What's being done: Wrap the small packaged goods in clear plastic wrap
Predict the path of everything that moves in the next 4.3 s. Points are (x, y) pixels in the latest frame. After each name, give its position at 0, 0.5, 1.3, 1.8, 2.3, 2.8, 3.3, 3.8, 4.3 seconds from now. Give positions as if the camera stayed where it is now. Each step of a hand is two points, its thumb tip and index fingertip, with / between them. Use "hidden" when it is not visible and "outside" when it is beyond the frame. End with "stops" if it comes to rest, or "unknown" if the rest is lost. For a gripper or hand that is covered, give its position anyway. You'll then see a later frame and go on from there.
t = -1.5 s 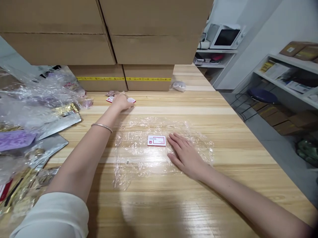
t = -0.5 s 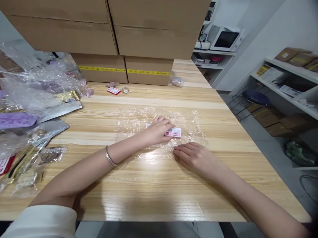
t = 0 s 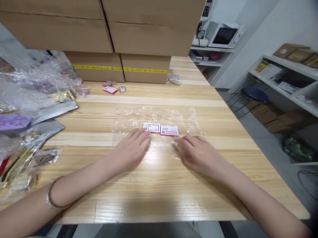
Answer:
clear plastic wrap sheet: (159, 131) (157, 124) (161, 127) stops
red and white packet: (169, 131) (169, 131) (169, 131) (169, 131) (170, 130) (168, 130) (168, 128) (167, 128) (163, 127)
left hand: (145, 149)/(153, 141) (116, 131)/(120, 130) (132, 123)/(132, 114) (129, 137)/(143, 128) (126, 121)/(126, 126) (126, 122)/(126, 116) (125, 125)/(129, 125) (129, 127)/(127, 124) (137, 136)/(132, 128)
right hand: (184, 151)/(176, 143) (201, 129)/(201, 132) (197, 124)/(203, 114) (196, 139)/(184, 129) (198, 127)/(194, 129) (192, 128)/(194, 127) (195, 131)/(189, 130) (190, 129)/(194, 116) (158, 145)/(158, 127)

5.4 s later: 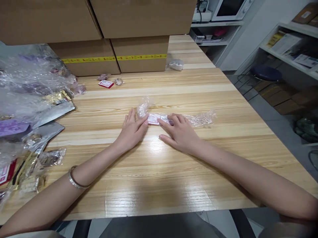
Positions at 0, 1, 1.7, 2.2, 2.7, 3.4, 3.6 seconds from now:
clear plastic wrap sheet: (166, 118) (175, 120) (155, 118) (157, 121) (158, 121) (157, 134) (158, 135)
red and white packet: (154, 120) (154, 120) (154, 120) (149, 119) (152, 121) (152, 133) (154, 133)
red and white packet: (165, 119) (165, 119) (164, 120) (164, 121) (165, 119) (170, 138) (168, 139)
left hand: (148, 122)/(149, 115) (172, 139)/(165, 117) (170, 138)/(167, 122) (158, 132)/(159, 120) (158, 124)/(156, 121) (157, 119)/(165, 133) (158, 116)/(169, 133)
right hand: (160, 136)/(158, 120) (170, 143)/(185, 136) (171, 119)/(164, 114) (165, 132)/(160, 118) (167, 120)/(161, 117) (172, 141)/(168, 131) (169, 140)/(167, 132)

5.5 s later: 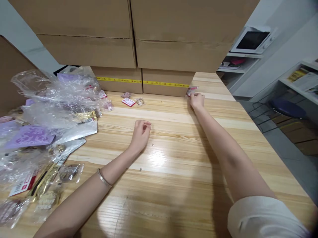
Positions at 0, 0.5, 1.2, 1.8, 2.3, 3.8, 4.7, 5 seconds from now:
clear plastic wrap sheet: hidden (80, 94) (86, 89) (181, 119) (190, 155) (191, 168) stops
small pink wrapped item: (108, 106) (108, 106) (108, 106) (108, 106) (108, 106) (113, 114) hidden hidden
small round gold wrapped item: (140, 102) (140, 102) (140, 102) (140, 102) (140, 102) (140, 102) (151, 106) (146, 105)
left hand: (148, 126)/(150, 125) (108, 110)/(100, 99) (136, 107)/(132, 93) (201, 165)/(204, 128) (179, 153)/(174, 124) (126, 119)/(119, 110) (155, 108)/(149, 102) (149, 107)/(146, 102)

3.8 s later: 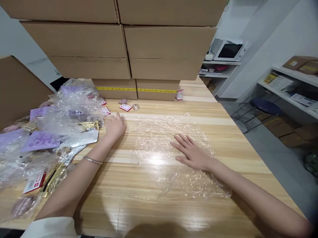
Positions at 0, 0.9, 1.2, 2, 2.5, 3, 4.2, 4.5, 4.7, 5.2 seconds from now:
red and white packet: (125, 107) (129, 110) (129, 111) (129, 117) stops
clear plastic wrap sheet: (176, 153) (176, 153) (176, 153) (176, 153) (176, 153) (174, 156) (173, 140) (172, 141) (170, 140) (167, 140)
small pink wrapped item: (113, 118) hidden hidden (178, 156) (176, 156) (177, 155) (177, 155) (177, 155) (172, 151) (170, 144)
small round gold wrapped item: (136, 106) (146, 110) (142, 110) (158, 130) (173, 150) (170, 150) (170, 150) (170, 150) hidden hidden
left hand: (124, 122)/(118, 115) (149, 112)/(144, 107) (144, 111)/(141, 107) (179, 165)/(190, 148) (168, 162)/(180, 144) (148, 176)/(158, 174) (170, 170)/(174, 146) (145, 156)/(156, 145) (135, 154)/(142, 150) (137, 140)/(129, 148)
right hand: (178, 158)/(171, 142) (176, 158)/(171, 142) (174, 156)/(170, 141) (196, 162)/(188, 145) (195, 188)/(184, 167) (209, 179)/(192, 169) (175, 173)/(171, 147) (192, 159)/(183, 147) (201, 156)/(192, 151) (198, 139)/(203, 145)

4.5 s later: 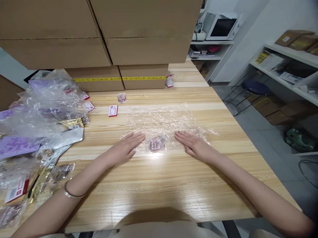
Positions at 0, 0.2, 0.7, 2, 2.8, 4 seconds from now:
clear plastic wrap sheet: (161, 131) (159, 131) (157, 130) (160, 135) (158, 132) (154, 132)
small pink wrapped item: (157, 145) (156, 143) (156, 136) (155, 134) (155, 134) hidden
left hand: (136, 149)/(146, 137) (124, 149)/(132, 143) (125, 135)/(118, 144) (147, 147)/(150, 132) (129, 138)/(133, 129) (162, 145)/(160, 133)
right hand: (183, 146)/(173, 137) (192, 143)/(183, 139) (189, 127)/(193, 131) (170, 143)/(169, 126) (174, 135)/(172, 123) (159, 131)/(152, 121)

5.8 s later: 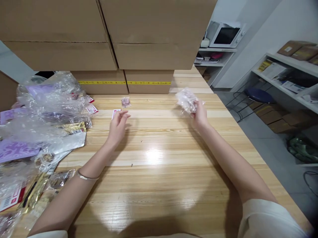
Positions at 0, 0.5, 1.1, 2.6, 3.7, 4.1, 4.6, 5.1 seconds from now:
red and white packet: (116, 113) (116, 113) (116, 113) (116, 113) (116, 113) (116, 113) (92, 106) (120, 113)
clear plastic wrap sheet: (187, 100) (180, 89) (175, 87) stops
clear plastic wrap sheet: hidden (58, 119) (74, 110) (157, 138) (160, 132) (154, 135) stops
red and white packet: (92, 109) (92, 109) (92, 109) (92, 109) (92, 109) (92, 109) (105, 112) (118, 115)
left hand: (127, 114)/(128, 113) (87, 113)/(76, 111) (73, 101)/(72, 94) (132, 121)/(131, 112) (150, 150)/(152, 138) (121, 113)/(109, 111) (98, 108)/(87, 108) (121, 122)/(115, 120)
right hand: (192, 100)/(188, 104) (189, 96)/(194, 91) (173, 97)/(179, 87) unknown

